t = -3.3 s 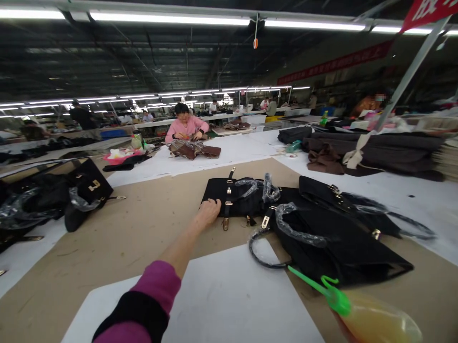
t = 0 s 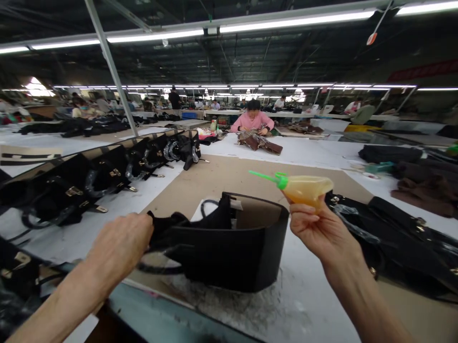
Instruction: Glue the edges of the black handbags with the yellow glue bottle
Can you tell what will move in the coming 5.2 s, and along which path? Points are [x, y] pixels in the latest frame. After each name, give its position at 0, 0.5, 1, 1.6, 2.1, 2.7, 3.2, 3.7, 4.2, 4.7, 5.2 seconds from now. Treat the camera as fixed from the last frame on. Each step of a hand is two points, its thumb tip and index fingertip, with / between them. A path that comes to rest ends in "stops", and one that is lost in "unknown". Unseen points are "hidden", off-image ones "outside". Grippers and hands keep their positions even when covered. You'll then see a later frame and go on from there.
black handbag with plastic-wrapped handles: [228, 246] [226, 267] [225, 264] [231, 272] [230, 269] [234, 246] [249, 252] [252, 257] [251, 254] [253, 252] [255, 255]
yellow glue bottle with green nozzle: [306, 190] [310, 202] [287, 212] [291, 205] [310, 209] [413, 268] [401, 260] [382, 248] [376, 255] [374, 262] [361, 286]
left hand: [148, 229]/[146, 242] [147, 233]/[151, 240] [227, 239]/[227, 222] [233, 237]/[220, 228] [223, 224]/[225, 224] [258, 204]/[259, 204] [272, 213]/[273, 212] [276, 215]/[278, 214] [278, 217]/[279, 216] [278, 218]/[280, 218] [281, 221]/[279, 220]
right hand: [315, 193]/[301, 185] [306, 223]/[305, 204] [291, 224]/[294, 218] [298, 216]/[297, 210] [325, 219]/[312, 207] [431, 290]/[413, 271] [407, 279]/[391, 246] [392, 255]/[377, 234] [388, 262]/[371, 240] [384, 270]/[368, 250] [365, 292]/[354, 273]

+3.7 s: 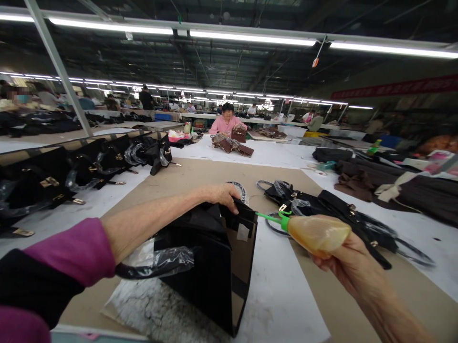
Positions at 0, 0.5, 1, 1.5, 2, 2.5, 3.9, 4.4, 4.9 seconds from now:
black handbag with plastic-wrapped handles: [211, 262] [211, 259] [213, 256] [215, 260] [214, 261] [199, 274] [195, 270] [193, 276] [192, 273]
yellow glue bottle with green nozzle: [317, 233] [314, 241] [313, 248] [306, 272] [294, 294] [291, 309] [278, 265] [276, 276] [275, 297]
left hand: [236, 214]/[239, 213] [238, 217]/[240, 215] [238, 217]/[241, 217] [241, 220]/[241, 219] [242, 224]/[240, 224] [230, 235]/[233, 241] [223, 229]/[225, 227] [221, 237]/[224, 232] [222, 236]/[224, 232]
right hand: [323, 239]/[314, 221] [321, 246]/[311, 227] [319, 254]/[310, 237] [307, 277]/[302, 260] [296, 298]/[289, 284] [296, 316]/[288, 303] [281, 268]/[278, 261] [279, 278]/[279, 270] [280, 299]/[277, 293]

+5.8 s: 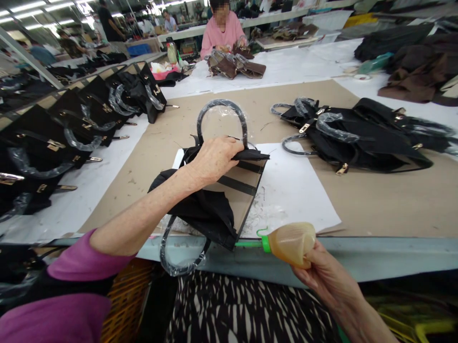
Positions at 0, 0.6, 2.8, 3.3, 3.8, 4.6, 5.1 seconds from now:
black handbag with plastic-wrapped handles: [213, 192] [214, 191] [211, 167] [200, 168] [226, 176] [247, 185] [253, 180]
yellow glue bottle with green nozzle: [291, 244] [293, 238] hidden hidden hidden [369, 46] [367, 61]
left hand: [237, 158]/[239, 155] [236, 158]/[239, 155] [251, 195]/[255, 196] [285, 178]/[267, 174] [234, 169]/[234, 179] [218, 147]/[201, 132] [219, 143]/[214, 141]
right hand: [298, 248]/[293, 240] [305, 241]/[299, 239] unknown

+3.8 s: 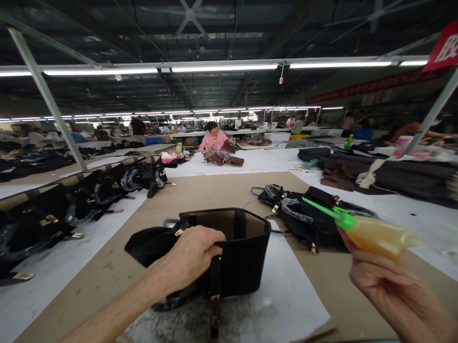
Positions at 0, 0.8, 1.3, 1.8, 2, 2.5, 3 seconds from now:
black handbag with plastic-wrapped handles: [211, 255] [229, 266] [236, 261] [234, 260] [232, 263] [216, 261] [196, 265]
yellow glue bottle with green nozzle: hidden [264, 194] [266, 198] [268, 197] [272, 199] [311, 221] [314, 242]
left hand: [216, 249]/[217, 258] [206, 228]/[195, 215] [208, 223]/[204, 220] [198, 222]/[201, 219] [199, 218]/[201, 215] [210, 198]/[214, 195] [217, 213]/[219, 211]

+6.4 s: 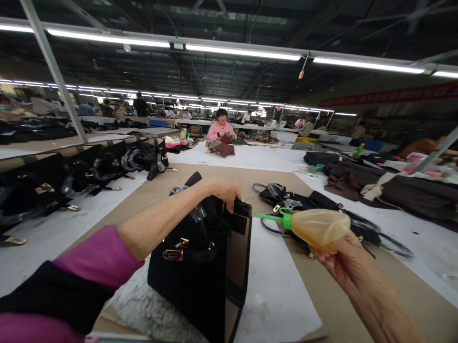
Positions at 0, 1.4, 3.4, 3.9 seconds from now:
black handbag with plastic-wrapped handles: [202, 262] [201, 269] [209, 250] hidden
yellow glue bottle with green nozzle: [318, 228] [302, 230] hidden hidden
left hand: [229, 213]/[235, 213] [230, 221]/[234, 221] [234, 233]/[238, 228] unknown
right hand: [323, 235]/[318, 221] [306, 231]/[301, 221] [284, 284]/[270, 273] unknown

